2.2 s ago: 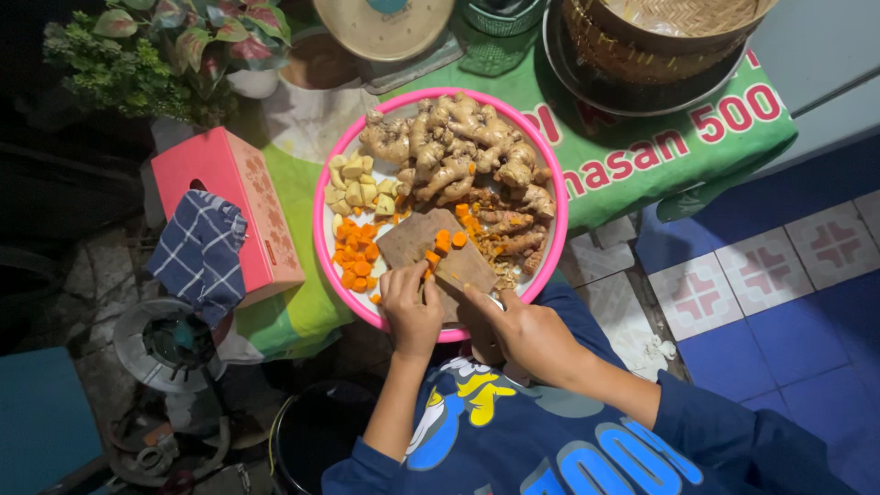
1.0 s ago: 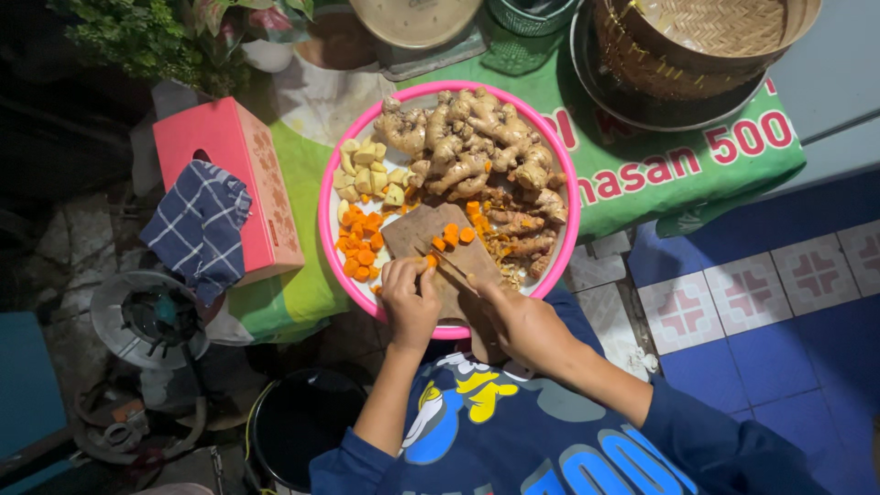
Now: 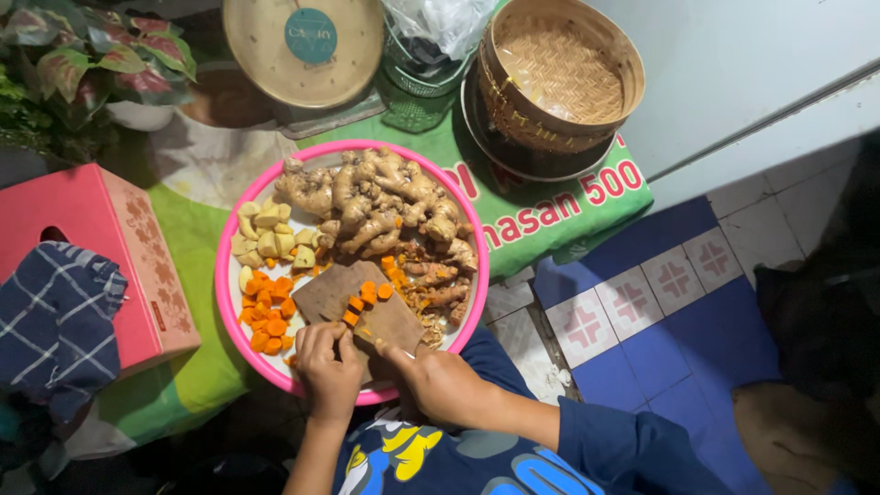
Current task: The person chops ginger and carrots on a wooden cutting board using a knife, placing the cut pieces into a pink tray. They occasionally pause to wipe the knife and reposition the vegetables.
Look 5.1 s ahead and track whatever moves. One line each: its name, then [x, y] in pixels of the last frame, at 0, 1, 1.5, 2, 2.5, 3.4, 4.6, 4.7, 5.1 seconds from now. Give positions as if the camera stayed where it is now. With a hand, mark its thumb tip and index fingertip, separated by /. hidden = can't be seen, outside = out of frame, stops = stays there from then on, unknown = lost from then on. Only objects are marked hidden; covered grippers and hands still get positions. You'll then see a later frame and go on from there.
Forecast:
small kitchen knife: [374, 341] [403, 321] [389, 327] [453, 222] [408, 167] [418, 171] [466, 184] [463, 182] [465, 167]
bunch of orange carrot slices: [363, 300] [364, 307] [346, 319] hidden hidden hidden hidden hidden hidden
left hand: [347, 333]/[344, 333] [379, 342]/[335, 307] [370, 332]/[328, 296] [340, 309]/[335, 294] [302, 279]/[294, 261] [307, 258]/[296, 230] [357, 309]/[356, 297] [361, 312]/[358, 299] [373, 311]/[368, 298]
right hand: [405, 380]/[386, 349] [432, 350]/[420, 314] [426, 354]/[409, 320] [466, 297]/[456, 249] [403, 230]/[385, 203] [399, 226]/[381, 203] [452, 250]/[443, 241] [444, 250]/[433, 236] [435, 227]/[436, 227]

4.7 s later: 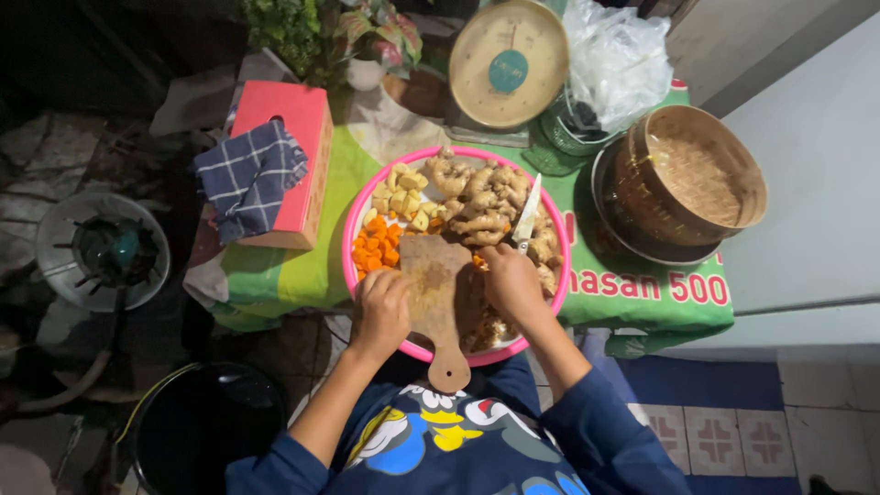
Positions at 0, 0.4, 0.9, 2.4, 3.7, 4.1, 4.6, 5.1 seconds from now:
small kitchen knife: [525, 220] [527, 212] [526, 226] [549, 246] [549, 246] [550, 246] [551, 265] [553, 338]
wooden cutting board: [440, 293] [440, 293] [440, 293] [440, 293] [464, 317] [477, 322] stops
left hand: [405, 295]/[408, 282] [412, 300]/[414, 287] [410, 302]/[414, 291] [406, 313]/[392, 271] [403, 287]/[400, 269] [405, 243]/[401, 234] [403, 233]/[402, 225] [458, 296]/[457, 282]
right hand: [487, 271]/[482, 258] [482, 254]/[483, 254] [478, 267]/[470, 246] [402, 259]/[398, 244] [453, 293]/[443, 274] [534, 298]/[544, 267] [562, 309]/[557, 289] [569, 375]/[574, 356]

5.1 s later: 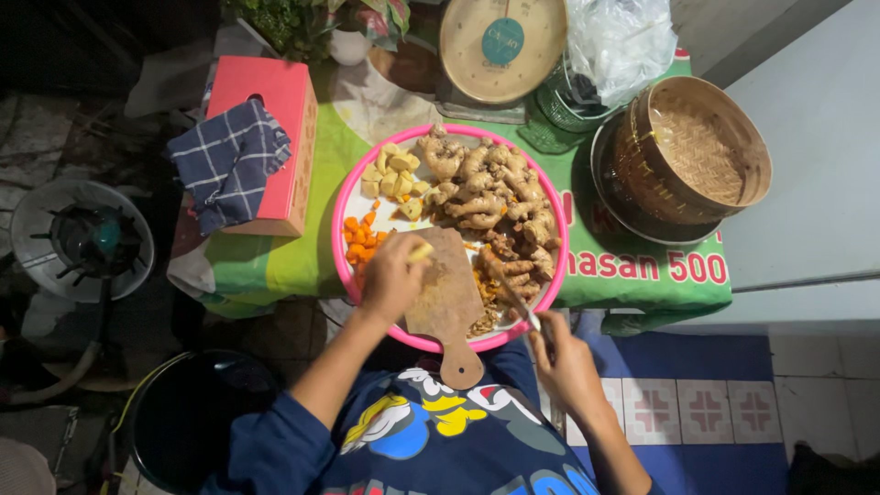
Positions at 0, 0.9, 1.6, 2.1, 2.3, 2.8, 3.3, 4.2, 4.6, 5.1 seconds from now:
small kitchen knife: [517, 298] [457, 304] [448, 287] [438, 279] [454, 308] [509, 279] [468, 229] [462, 231] [462, 237] [458, 294]
peeled ginger piece: [421, 252] [441, 280] [441, 274] [437, 266] [438, 271] [413, 247] [389, 223] hidden hidden hidden
peeled ginger piece: hidden hidden hidden hidden hidden hidden hidden hidden [396, 190] [434, 290]
left hand: [422, 260]/[421, 246] [433, 288]/[434, 281] [431, 284]/[434, 279] [431, 281]/[431, 276] [434, 282]/[432, 268] [445, 285]/[449, 277] [396, 232]/[387, 210] [395, 165]/[400, 159] [408, 201]/[401, 194] [427, 297]/[428, 287]
right hand: [533, 334]/[539, 315] [484, 357]/[476, 321] [473, 342]/[463, 304] [461, 327]/[455, 301] [485, 362]/[475, 327] [512, 319]/[512, 303] [455, 265]/[459, 260] [452, 266]/[455, 251] [454, 269]/[455, 257] [479, 342]/[466, 291]

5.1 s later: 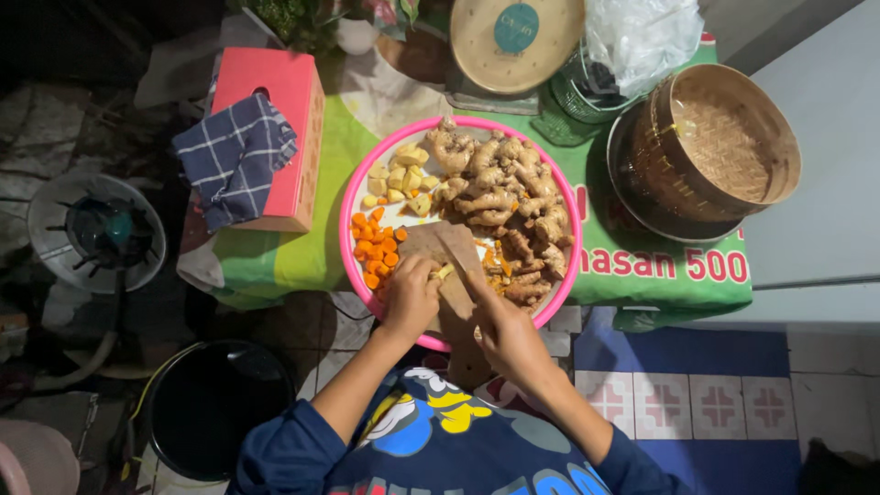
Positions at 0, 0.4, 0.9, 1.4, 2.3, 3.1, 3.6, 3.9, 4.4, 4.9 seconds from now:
small kitchen knife: [463, 275] [457, 289] [451, 278] [455, 285] [472, 216] [465, 211] [468, 210] [466, 215] [463, 243] [473, 258]
peeled ginger piece: [441, 272] [443, 265] [445, 258] [446, 255] hidden hidden hidden hidden hidden hidden
peeled ginger chunk: hidden hidden hidden hidden hidden hidden [423, 174] [429, 202] [436, 254] [436, 247]
left hand: [434, 278]/[435, 269] [429, 276]/[434, 269] [435, 272]/[437, 268] [437, 270]/[435, 264] [411, 220]/[416, 212] [410, 178]/[412, 168] [419, 181]/[419, 155] [425, 209]/[424, 190] [434, 260]/[434, 239] [435, 258]/[428, 251]
right hand: [483, 325]/[472, 273] [490, 346]/[477, 300] [481, 340]/[467, 284] [478, 331]/[468, 285] [459, 251]/[469, 227] [457, 248]/[467, 223] [460, 251]/[469, 226] [458, 259]/[467, 233] [470, 282]/[473, 251] [487, 318]/[486, 271]

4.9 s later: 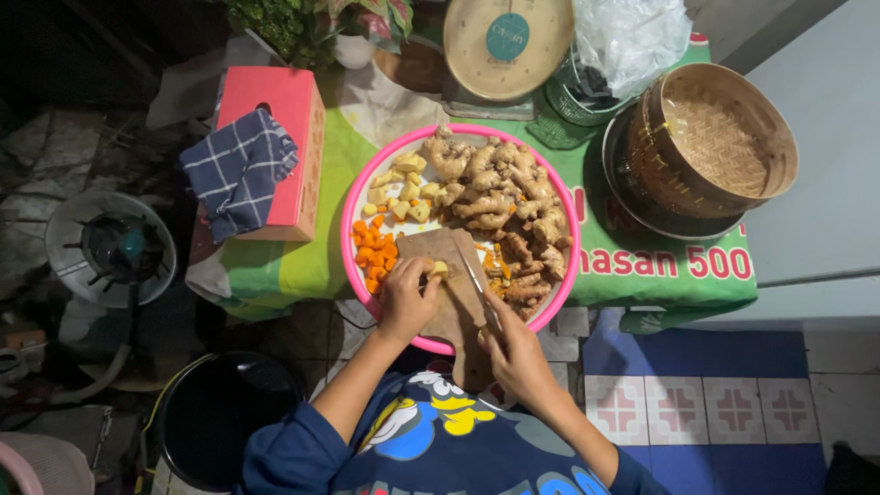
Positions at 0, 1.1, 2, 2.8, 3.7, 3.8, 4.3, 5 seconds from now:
small kitchen knife: [473, 278] [446, 290] [437, 274] [501, 301] [474, 268] [473, 268] [468, 271] [464, 273]
wooden cutting board: [447, 289] [447, 289] [447, 289] [447, 289] [451, 317] [450, 317] stops
left hand: [436, 278]/[430, 272] [427, 275]/[426, 269] [435, 279]/[433, 277] [454, 263]/[455, 240] [399, 258]/[404, 242] [403, 258]/[402, 241] [429, 234]/[425, 218] [420, 200]/[417, 189]
right hand: [489, 336]/[486, 290] [467, 348]/[457, 299] [465, 330]/[449, 284] [518, 351]/[519, 315] [473, 309]/[479, 281] [471, 306]/[477, 279] [465, 304]/[472, 279] [463, 307]/[470, 282]

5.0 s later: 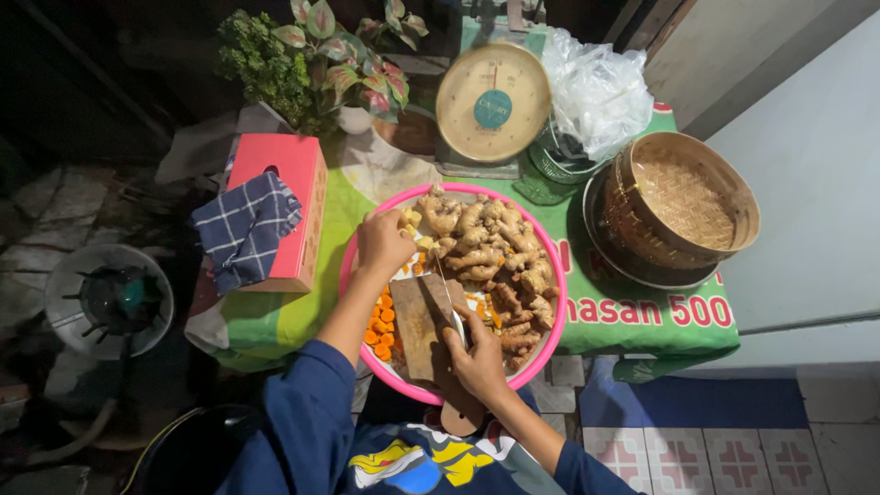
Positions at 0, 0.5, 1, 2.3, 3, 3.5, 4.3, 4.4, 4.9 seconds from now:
small kitchen knife: [448, 297] [446, 301] [441, 301] [416, 315] [495, 330] [428, 285] stops
wooden cutting board: [425, 333] [426, 340] [417, 349] [420, 328] [420, 328] [417, 345] stops
small peeled ginger piece: hidden [404, 220] [433, 319] [419, 305] [424, 302] hidden hidden hidden hidden
left hand: [405, 231]/[402, 221] [400, 225]/[402, 208] [427, 318]/[426, 309] [410, 320]/[411, 316] [423, 320]/[434, 303] [385, 308]/[395, 295] [349, 320]/[358, 308] stops
right hand: [449, 330]/[455, 306] [448, 340]/[453, 315] [448, 333]/[451, 305] [444, 368]/[434, 334] [510, 371]/[508, 340] [434, 330]/[439, 296] [435, 325]/[440, 298] stops

